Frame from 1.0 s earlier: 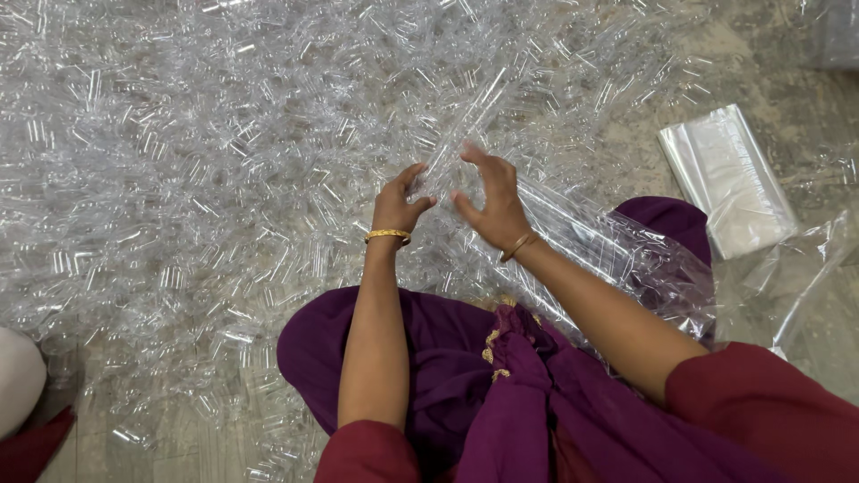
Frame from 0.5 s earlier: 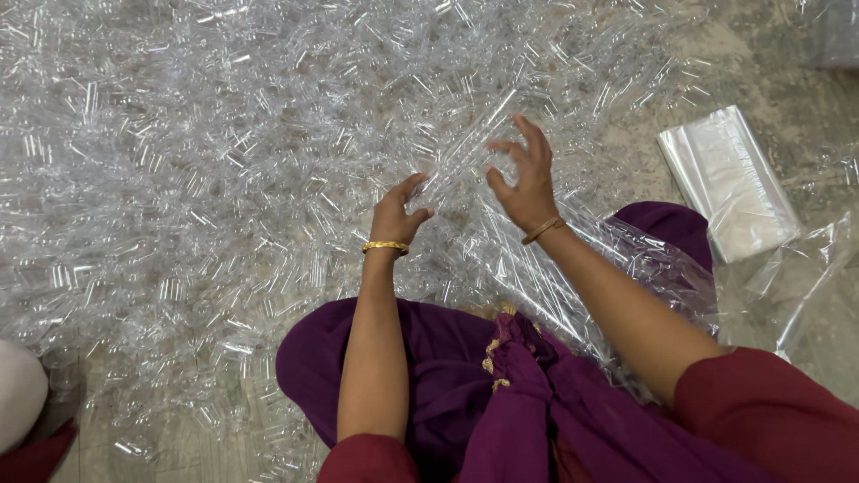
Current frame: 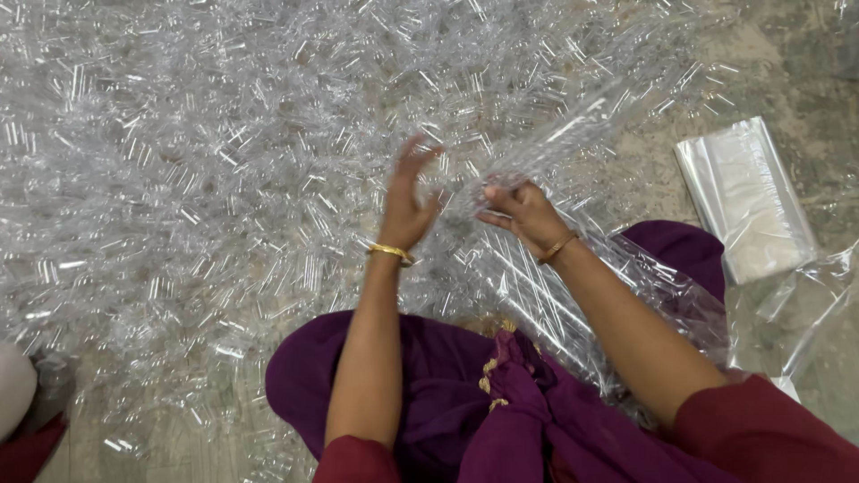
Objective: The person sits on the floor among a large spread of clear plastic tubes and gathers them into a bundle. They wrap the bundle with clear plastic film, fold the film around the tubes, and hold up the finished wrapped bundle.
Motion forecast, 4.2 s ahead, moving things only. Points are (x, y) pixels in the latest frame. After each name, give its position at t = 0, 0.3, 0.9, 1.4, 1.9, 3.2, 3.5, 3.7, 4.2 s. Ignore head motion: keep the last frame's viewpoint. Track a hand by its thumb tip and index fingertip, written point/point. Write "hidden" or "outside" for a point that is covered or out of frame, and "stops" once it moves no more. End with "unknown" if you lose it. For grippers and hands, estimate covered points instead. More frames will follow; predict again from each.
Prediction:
long stack of clear plastic tubes: (561, 138) (598, 134) (509, 86) (766, 217) (772, 382) hidden hidden hidden hidden
clear plastic bag of tube rows: (601, 306) (601, 306) (601, 306) (601, 306) (581, 292) (764, 253) outside outside (605, 335)
left hand: (441, 193)/(431, 146) (378, 180)/(376, 142) (490, 191)/(469, 145) (734, 372)/(733, 342) (669, 285)/(689, 266) unknown
right hand: (494, 193)/(490, 188) (519, 183)/(516, 169) (491, 198)/(489, 143) (727, 262)/(771, 219) (811, 427)/(846, 398) outside outside outside (702, 310)/(686, 312)

